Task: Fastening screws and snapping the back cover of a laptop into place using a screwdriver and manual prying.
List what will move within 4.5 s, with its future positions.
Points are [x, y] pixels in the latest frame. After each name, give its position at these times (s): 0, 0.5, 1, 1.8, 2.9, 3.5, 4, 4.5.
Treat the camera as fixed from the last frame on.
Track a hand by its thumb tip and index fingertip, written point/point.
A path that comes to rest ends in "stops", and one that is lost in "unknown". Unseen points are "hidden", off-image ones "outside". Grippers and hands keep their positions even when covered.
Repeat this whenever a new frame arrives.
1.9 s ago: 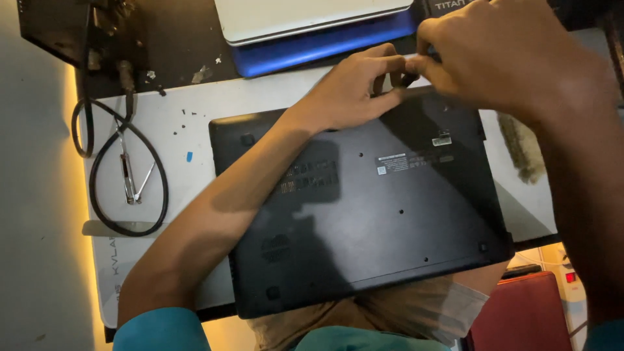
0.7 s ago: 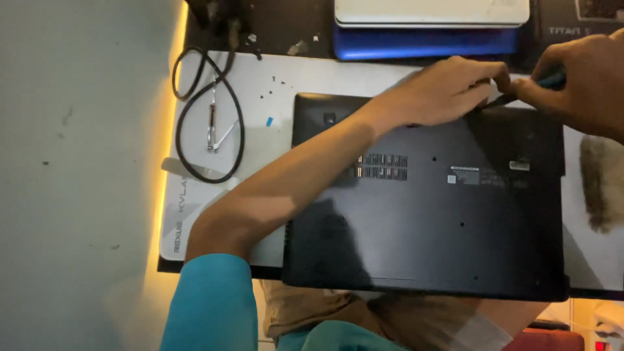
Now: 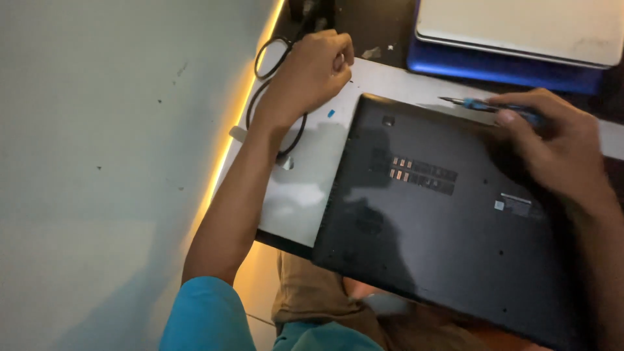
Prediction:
blue and black screwdriver: [495, 108] [501, 108] [504, 111] [476, 128] [497, 135] [470, 112] [464, 104] [470, 99]
tiny black screw: hidden [350, 81] [374, 93] [420, 117] [441, 128] stops
left hand: [343, 68]/[346, 63] [344, 80]/[334, 78] [356, 71]/[358, 70] [411, 113]/[413, 119] [435, 127]/[438, 128] [430, 123]/[437, 125] stops
right hand: [506, 113]/[499, 98] [511, 114]/[508, 100] [505, 118]/[503, 103] [480, 136]/[475, 121] [491, 137]/[505, 126] [471, 112]/[479, 98] [466, 102]/[473, 91] [480, 104]/[489, 78]

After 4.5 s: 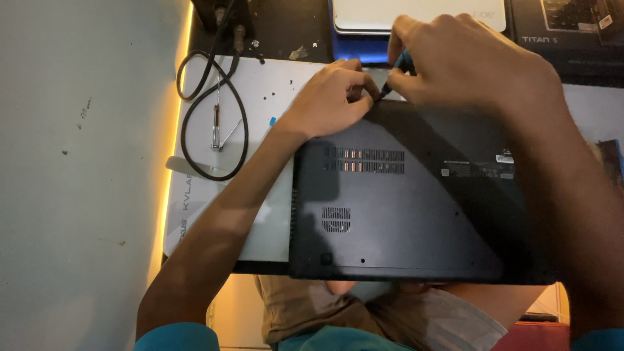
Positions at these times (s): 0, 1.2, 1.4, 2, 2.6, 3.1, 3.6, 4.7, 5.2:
blue and black screwdriver: [399, 71] [404, 61] [402, 70] [407, 60] [406, 63] [400, 62] [404, 62] [409, 77] [431, 91]
tiny black screw: [376, 102] hidden hidden hidden hidden hidden hidden [384, 105] [396, 110]
left hand: [368, 99]/[373, 100] [388, 92]/[390, 89] [394, 95]/[396, 77] [390, 88]/[392, 78] [393, 93]/[386, 78] [388, 95]/[387, 85] [389, 92]/[389, 86] [320, 56]/[347, 79] [320, 62]/[343, 95]
right hand: [408, 74]/[411, 48] [392, 58]/[431, 34] [394, 51]/[433, 40] [393, 67]/[425, 27] [387, 54]/[445, 44] [385, 64]/[432, 42] [394, 65]/[421, 25] [398, 74]/[423, 45] [420, 87]/[430, 79]

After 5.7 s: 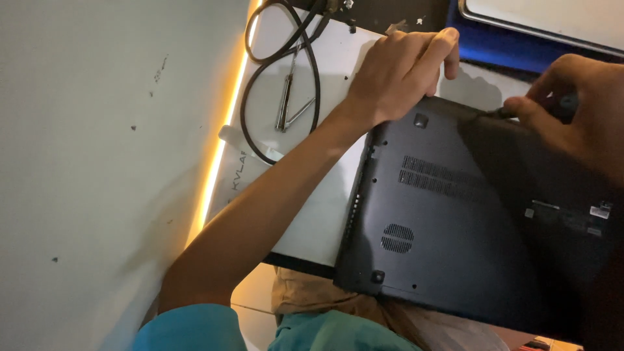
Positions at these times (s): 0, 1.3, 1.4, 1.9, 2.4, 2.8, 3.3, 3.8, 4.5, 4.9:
blue and black screwdriver: [536, 107] [509, 80] [511, 70] [498, 86] [498, 91] [498, 90] [492, 95] [506, 104] [483, 167] [452, 164]
black laptop: [495, 216] [513, 215] [515, 210] [502, 207] stops
tiny black screw: hidden [391, 49] [391, 49] [413, 59] [439, 72] [439, 73] [434, 83] [442, 93] [408, 163] [389, 164]
left hand: [451, 41]/[446, 87] [375, 41]/[370, 30] [379, 45]/[371, 36] [395, 39]/[390, 40] [427, 69]/[427, 72] [428, 68]/[428, 70] [432, 80]/[427, 72] [432, 88]/[428, 89] [392, 170]/[395, 169] [374, 167]/[384, 166]
right hand: [518, 105]/[534, 97] [514, 80]/[506, 66] [515, 77]/[507, 60] [500, 88]/[494, 71] [502, 95]/[495, 80] [502, 93]/[495, 80] [494, 99]/[492, 87] [497, 115]/[505, 85] [477, 174]/[486, 146] [448, 175]/[447, 154]

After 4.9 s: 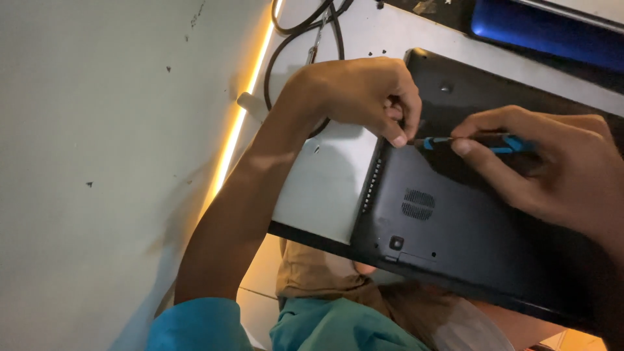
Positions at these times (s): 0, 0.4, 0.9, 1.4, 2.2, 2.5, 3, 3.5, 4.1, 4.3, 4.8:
blue and black screwdriver: [473, 143] [445, 141] [438, 122] [428, 114] [441, 114] [440, 102] [429, 115] [417, 106] [429, 110] [492, 104] outside
left hand: [393, 146]/[402, 145] [384, 146]/[400, 142] [383, 141]/[405, 136] [400, 119]/[411, 114] [418, 139]/[416, 120] [415, 144]/[416, 121] [400, 140]/[412, 122] [416, 87]/[428, 73] [419, 81]/[416, 58] [441, 75]/[445, 55] [503, 161]/[505, 76]
right hand: [469, 154]/[468, 133] [440, 144]/[441, 134] [442, 125]/[451, 112] [433, 122]/[447, 87] [414, 105]/[461, 83] [412, 93]/[467, 85] [439, 115]/[460, 101] [431, 113]/[413, 88] [445, 122]/[407, 98] [436, 123]/[411, 95] [622, 86]/outside

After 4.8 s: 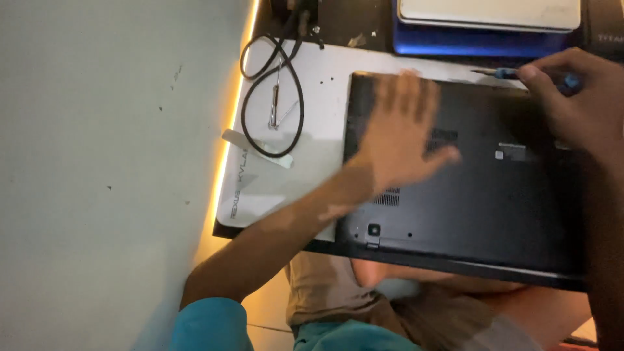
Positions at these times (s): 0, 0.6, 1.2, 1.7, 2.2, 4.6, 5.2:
blue and black screwdriver: [531, 77] [523, 100] [518, 109] [532, 106] [545, 100] hidden hidden
left hand: [453, 153]/[433, 86] [332, 59]/[338, 39] [319, 78]/[325, 61] [309, 51]/[321, 49] [313, 72]/[314, 71] [448, 160]/[471, 118] [385, 131]/[388, 92]
right hand: [526, 73]/[534, 70] [521, 94]/[526, 90] [509, 104]/[516, 100] [527, 102]/[536, 99] [535, 95]/[543, 90] unknown

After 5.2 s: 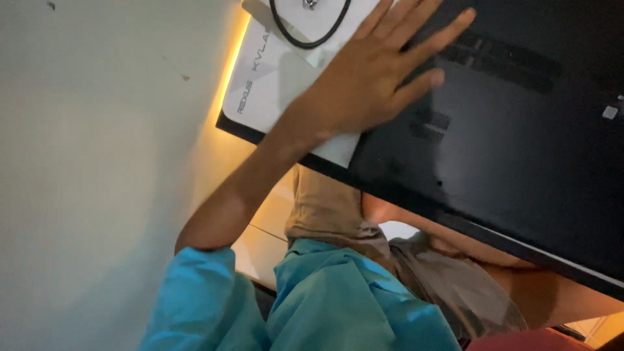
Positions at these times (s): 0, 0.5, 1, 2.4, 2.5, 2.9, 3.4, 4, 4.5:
left hand: [444, 80]/[466, 28] [497, 180]/[519, 92] [601, 217]/outside outside outside outside outside outside outside

